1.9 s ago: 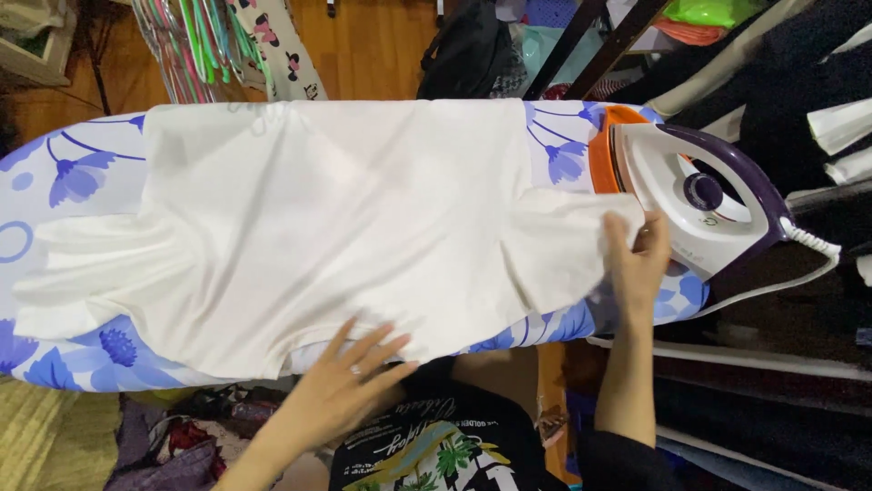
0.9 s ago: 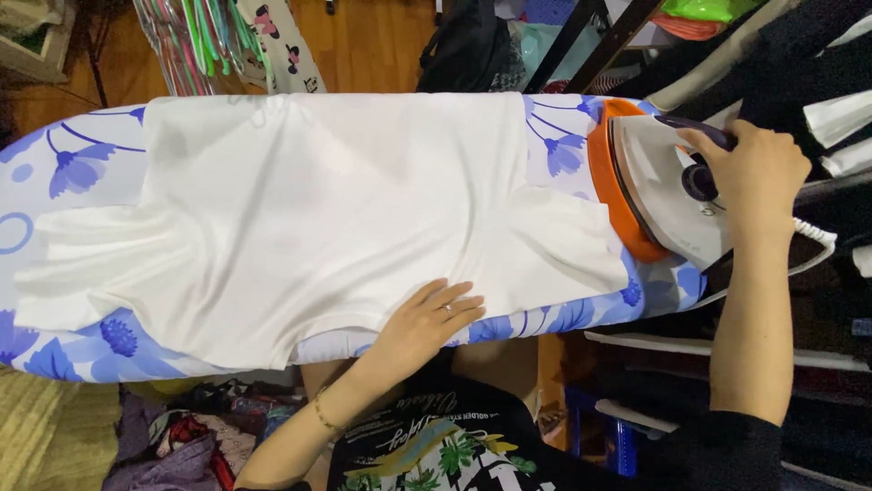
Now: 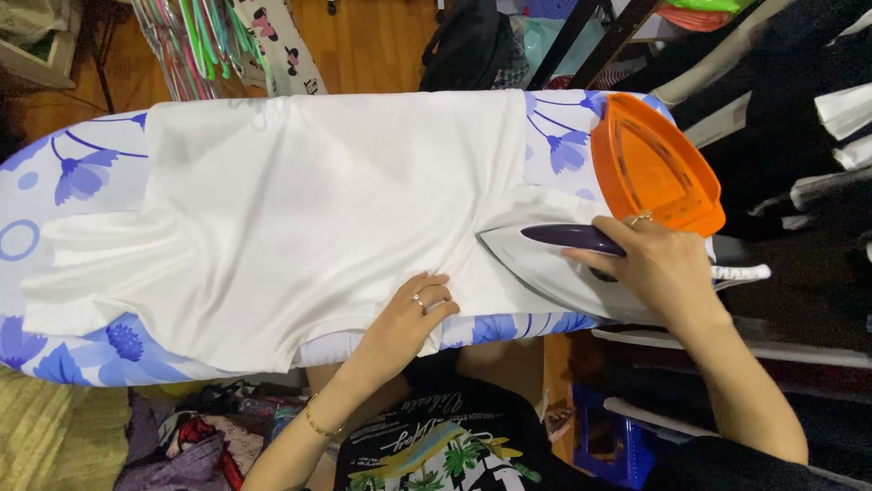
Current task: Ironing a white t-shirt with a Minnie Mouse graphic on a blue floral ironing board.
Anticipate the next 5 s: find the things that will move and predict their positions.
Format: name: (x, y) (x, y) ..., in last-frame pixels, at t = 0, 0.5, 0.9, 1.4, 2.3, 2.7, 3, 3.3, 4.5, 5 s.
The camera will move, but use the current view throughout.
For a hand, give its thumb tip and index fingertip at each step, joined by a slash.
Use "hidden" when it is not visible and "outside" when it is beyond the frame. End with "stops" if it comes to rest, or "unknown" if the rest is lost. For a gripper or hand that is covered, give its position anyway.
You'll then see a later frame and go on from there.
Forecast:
white and purple steam iron: (579, 263) (577, 257) (580, 254) (569, 274) (661, 359) (735, 368) (740, 371) (753, 362) (473, 214) (408, 277)
left hand: (429, 310)/(453, 309) (438, 315)/(455, 311) (430, 313)/(456, 307) (443, 316)/(437, 308) (498, 330)/(489, 303) (577, 332)/(597, 265) (587, 288)/(588, 248) (617, 274)/(614, 247) (458, 359)/(475, 329) (156, 316)/(111, 312)
right hand: (570, 252)/(610, 230) (577, 247)/(608, 230) (584, 231)/(624, 226) (566, 273)/(592, 249) (659, 373)/(687, 336) (746, 370)/(800, 357) (777, 381)/(790, 357) (781, 360)/(810, 353) (461, 212)/(503, 173) (390, 295)/(406, 246)

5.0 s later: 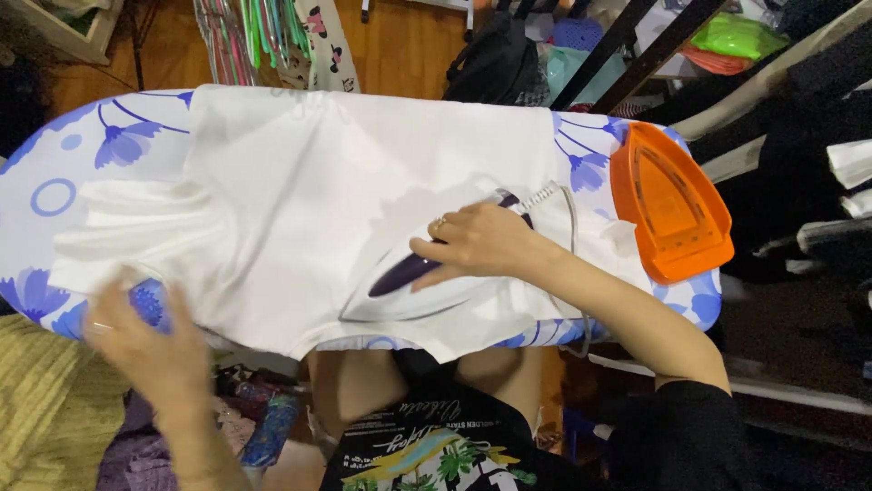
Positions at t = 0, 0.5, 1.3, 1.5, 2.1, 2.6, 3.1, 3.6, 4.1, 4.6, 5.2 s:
white and purple steam iron: (429, 270) (374, 248) (281, 214) (252, 209) (215, 204) (208, 217) (204, 228) (219, 244) (277, 210) (312, 183) (291, 156)
left hand: (178, 282)/(138, 272) (72, 204)/(64, 214) (78, 190)/(59, 221) (77, 197)/(71, 215) (67, 203)/(74, 218) (61, 194)/(64, 200) (33, 225)/(27, 254) (1, 203)/outside (22, 224)/(19, 236) (29, 236)/(21, 251) (123, 168)/(99, 157)
right hand: (407, 287)/(428, 240) (332, 242)/(373, 210) (220, 205)/(266, 179) (189, 206)/(222, 170) (123, 194)/(146, 161) (112, 213)/(143, 180) (122, 236)/(155, 199) (138, 266)/(164, 220) (213, 200)/(253, 175) (257, 172)/(294, 143) (231, 134)/(271, 111)

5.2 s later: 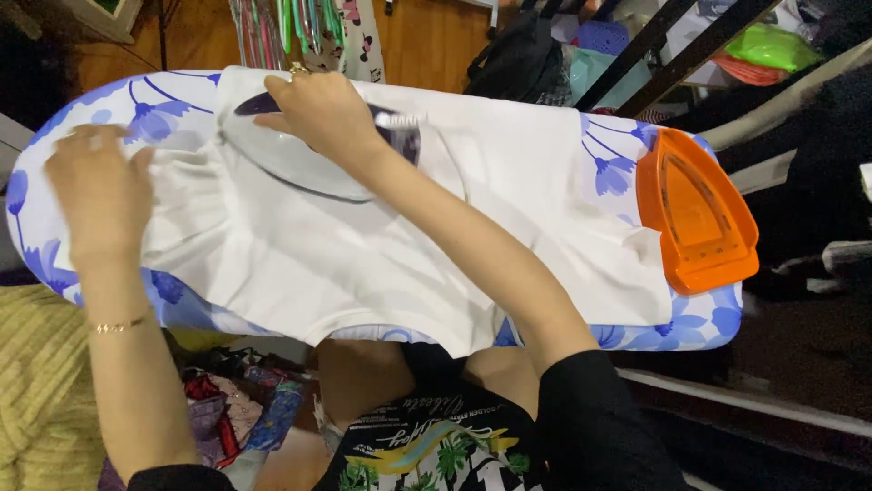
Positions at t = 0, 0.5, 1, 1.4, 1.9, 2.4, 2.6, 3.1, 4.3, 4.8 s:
white and purple steam iron: (313, 147) (328, 138) (369, 183) (395, 286) (450, 153) (461, 192) (461, 252) (458, 253) (491, 125) (434, 120)
left hand: (146, 151)/(123, 138) (212, 145)/(207, 146) (197, 141)/(193, 147) (195, 143)/(190, 148) (196, 143)/(190, 149) (194, 143)/(190, 148) (194, 143)/(189, 149) (195, 145)/(191, 149) (225, 63)/(207, 67) (218, 91)/(214, 107)
right hand: (256, 122)/(296, 100) (266, 107)/(303, 81) (324, 164)/(367, 148) (362, 308)/(391, 264) (424, 130)/(467, 109) (441, 184)/(472, 164) (447, 262)/(470, 229) (446, 260)/(466, 227) (468, 86)/(503, 74) (404, 94)/(447, 72)

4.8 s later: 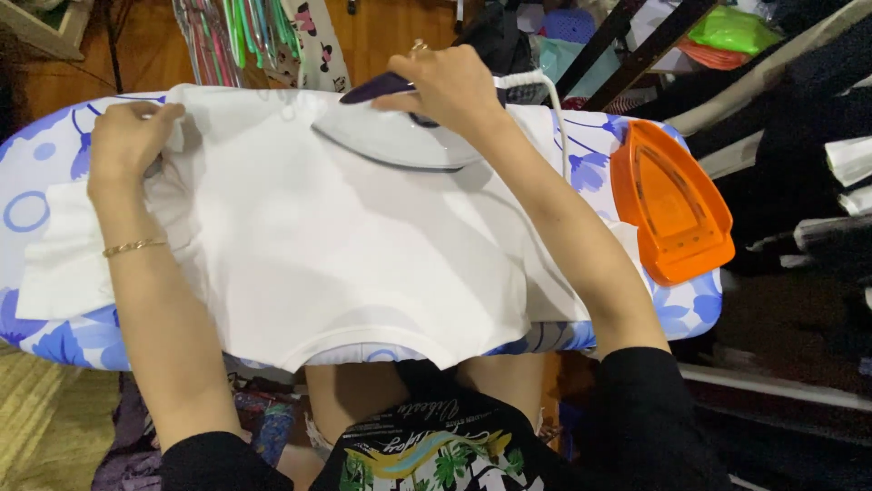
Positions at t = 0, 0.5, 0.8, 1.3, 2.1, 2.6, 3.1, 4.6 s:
white and purple steam iron: (406, 125) (332, 129) (292, 129) (269, 128) (255, 146) (271, 142) (276, 151) (289, 143)
left hand: (177, 110)/(174, 126) (178, 117)/(167, 132) (193, 150)/(171, 150) (151, 151)/(162, 162) (141, 180)/(124, 191) (135, 171)/(123, 181) stops
right hand: (372, 102)/(415, 76) (286, 107)/(320, 71) (239, 116)/(264, 73) (195, 99)/(235, 71) (194, 140)/(225, 96) (204, 122)/(240, 93) (222, 142)/(259, 108) (230, 127)/(272, 97)

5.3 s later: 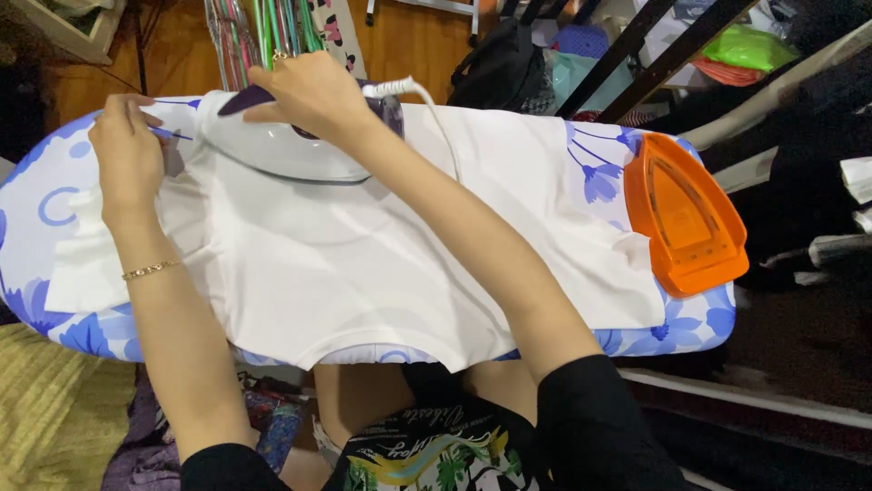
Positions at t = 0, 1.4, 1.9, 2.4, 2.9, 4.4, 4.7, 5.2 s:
white and purple steam iron: (293, 136) (302, 136) (289, 134) (285, 132) (304, 140) (409, 135) (435, 132) (483, 127)
left hand: (126, 107)/(153, 108) (141, 116)/(170, 117) (128, 117)/(157, 117) (88, 113)/(110, 110) (136, 114)/(154, 110) (196, 127)/(194, 116) stops
right hand: (247, 118)/(277, 88) (237, 105)/(273, 80) (218, 104)/(256, 79) (207, 99)/(252, 77) (235, 116)/(274, 92) (375, 102)/(415, 82) (406, 99)/(450, 86) (457, 96)/(487, 79)

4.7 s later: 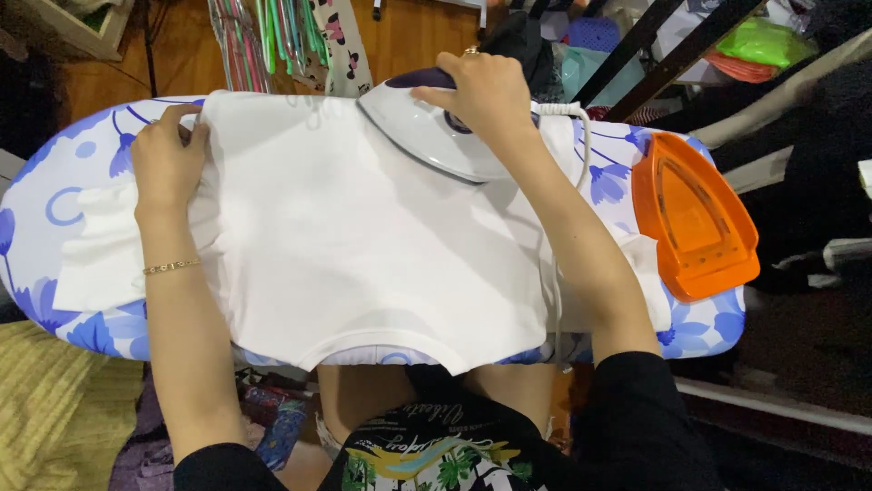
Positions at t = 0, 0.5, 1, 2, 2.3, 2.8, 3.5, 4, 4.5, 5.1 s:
white and purple steam iron: (441, 128) (490, 123) (522, 113) (519, 158) (517, 153) (490, 192) (429, 215) (382, 219) (356, 251) (326, 269)
right hand: (412, 95)/(457, 81) (464, 92)/(495, 74) (504, 73)/(535, 55) (501, 141)/(521, 117) (501, 113)/(546, 110) (468, 181)/(504, 159) (397, 213)/(441, 185) (337, 212)/(381, 189) (300, 263)/(339, 222) (266, 306)/(288, 256)

